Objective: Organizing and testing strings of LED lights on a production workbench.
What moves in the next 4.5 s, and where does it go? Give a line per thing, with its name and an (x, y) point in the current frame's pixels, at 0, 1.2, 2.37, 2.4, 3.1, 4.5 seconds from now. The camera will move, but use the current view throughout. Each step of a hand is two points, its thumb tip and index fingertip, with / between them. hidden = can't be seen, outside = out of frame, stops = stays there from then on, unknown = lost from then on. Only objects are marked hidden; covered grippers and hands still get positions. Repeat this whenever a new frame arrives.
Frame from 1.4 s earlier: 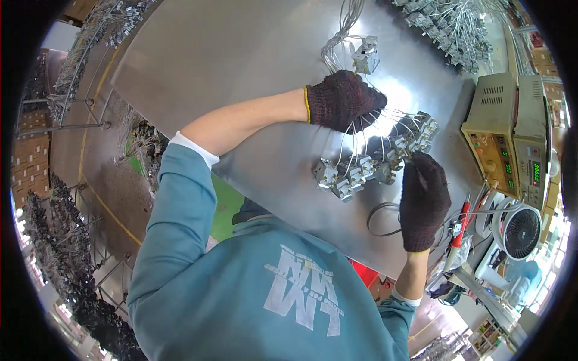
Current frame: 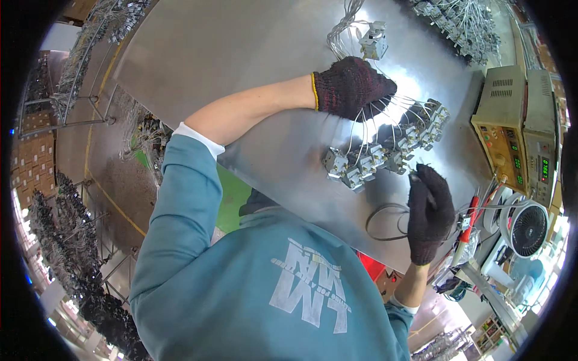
bundle of wired metal lamp sockets: (388, 137) (397, 128) (401, 124) (401, 124) (404, 106) (396, 105)
black test clip with cable: (421, 182) (409, 172) (407, 190) (407, 191) (408, 169) (401, 168)
single metal lamp socket with wire: (374, 42) (374, 38) (369, 35) (369, 34) (354, 35) (340, 33)
left hand: (373, 109)/(381, 93) (382, 104)/(382, 86) (376, 97)/(382, 78) (378, 97)/(381, 79) (371, 89)/(369, 74) (367, 84)/(367, 70)
right hand: (412, 185)/(420, 170) (402, 171)/(406, 155) (397, 195)/(405, 176) (396, 197)/(405, 178) (414, 186)/(411, 170) (413, 195)/(405, 168)

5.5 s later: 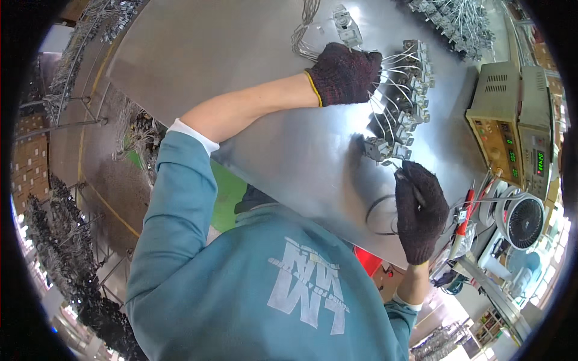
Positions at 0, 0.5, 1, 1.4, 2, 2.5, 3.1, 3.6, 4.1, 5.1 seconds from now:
bundle of wired metal lamp sockets: (400, 99) (402, 101) (378, 133) (353, 150) (354, 139) (352, 139) (317, 85) (334, 56) (339, 55) (346, 73)
black test clip with cable: (408, 182) (395, 170) (443, 150) (440, 148) (436, 144) (432, 141) stops
single metal lamp socket with wire: (347, 27) (349, 29) (374, 58) hidden hidden hidden (423, 304) (411, 279) (434, 249) hidden
left hand: (369, 82)/(364, 66) (370, 83)/(366, 67) (368, 104)/(372, 102) (351, 116)/(375, 109) (349, 115)/(353, 100) (332, 114)/(343, 102) (306, 62)/(323, 52) (308, 39)/(308, 31) (313, 39)/(310, 31) (319, 57)/(320, 44)
right hand: (402, 184)/(407, 166) (390, 181)/(394, 166) (439, 157)/(448, 133) (360, 81)/(343, 62) (428, 151)/(431, 139) (416, 214)/(419, 206) (418, 296)/(413, 295) (428, 274)/(423, 266) (449, 246)/(447, 233) (465, 198)/(468, 186)

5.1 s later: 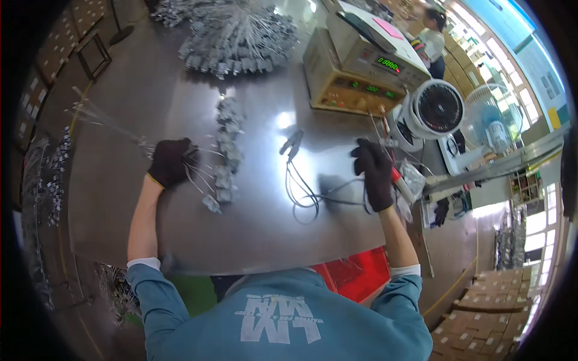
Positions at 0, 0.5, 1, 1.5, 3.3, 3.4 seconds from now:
bundle of wired metal lamp sockets: (212, 155) (213, 154) (235, 86) (232, 46) hidden hidden
left hand: (193, 157)/(188, 148) (185, 135)/(187, 128) (179, 126)/(180, 114) (184, 134)/(180, 132) (164, 313)/(160, 318) (157, 310)/(153, 317)
right hand: (360, 150)/(356, 141) (189, 165)/(198, 141) (213, 69)/(236, 62) (198, 141)/(196, 137) (85, 244)/(83, 240) unknown

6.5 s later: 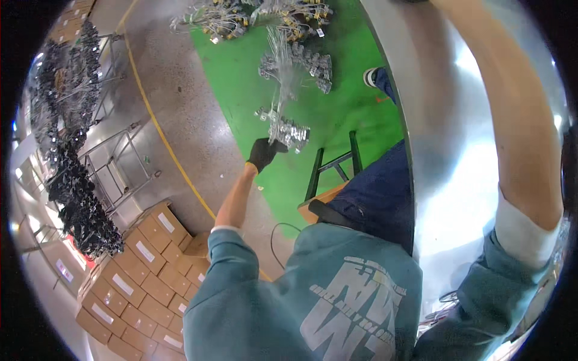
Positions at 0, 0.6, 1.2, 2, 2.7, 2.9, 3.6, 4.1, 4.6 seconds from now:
bundle of wired metal lamp sockets: (284, 126) (333, 132) (354, 173) outside hidden (483, 351) (526, 256) (531, 260) (517, 295)
left hand: (277, 142)/(281, 148) (307, 141)/(311, 142) (333, 172)/(336, 162) outside unknown
right hand: outside (342, 27)/(333, 5) (375, 57)/(374, 29) (373, 277)/(387, 249) (459, 337)/(473, 343) (488, 316)/(499, 310) (499, 221)/(508, 210) (504, 213)/(515, 201) (456, 311)/(485, 299)

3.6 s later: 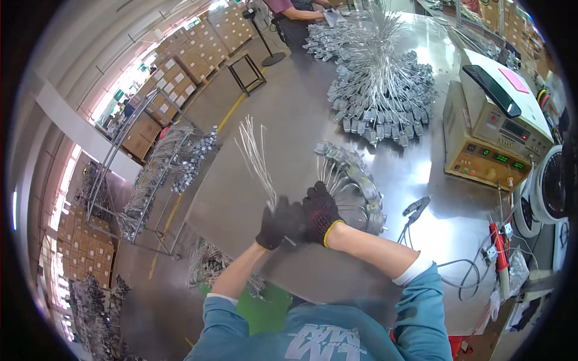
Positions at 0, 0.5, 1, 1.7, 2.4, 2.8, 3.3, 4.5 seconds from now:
bundle of wired metal lamp sockets: (339, 185) (329, 183) (358, 188) (357, 172) (341, 176) (341, 174) (338, 175) (357, 177)
left hand: (287, 205)/(293, 216) (289, 212)/(292, 222) (312, 196)/(320, 193) (306, 162)/(314, 161) stops
right hand: (301, 221)/(304, 212) (296, 218)/(300, 207) (326, 263)/(326, 235) (325, 243)/(337, 205) (331, 232)/(344, 190) (325, 229)/(327, 196) (324, 238)/(325, 194) (332, 251)/(318, 225)

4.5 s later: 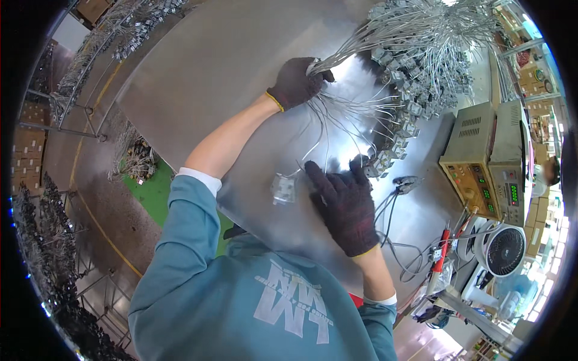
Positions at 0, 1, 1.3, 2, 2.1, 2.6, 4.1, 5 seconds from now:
black test clip with cable: (406, 184) (406, 184) (406, 184) (406, 184) (406, 184) (406, 184) (406, 184) (392, 156)
bundle of wired metal lamp sockets: (366, 122) (367, 126) (367, 130) (357, 125) (360, 124) (361, 128) (352, 119) (342, 135)
left hand: (320, 73)/(328, 79) (317, 74)/(325, 77) (311, 77)/(322, 78) (308, 76)/(318, 79) (309, 77)/(318, 80) (308, 72)/(320, 80) (307, 74)/(313, 73) (313, 54)/(320, 56)
right hand: (314, 200)/(313, 165) (264, 200)/(263, 175) (263, 199)/(267, 170) (248, 195)/(253, 173) (251, 195)/(254, 177) (263, 202)/(269, 175) (307, 209)/(300, 188) (385, 146)/(393, 139)

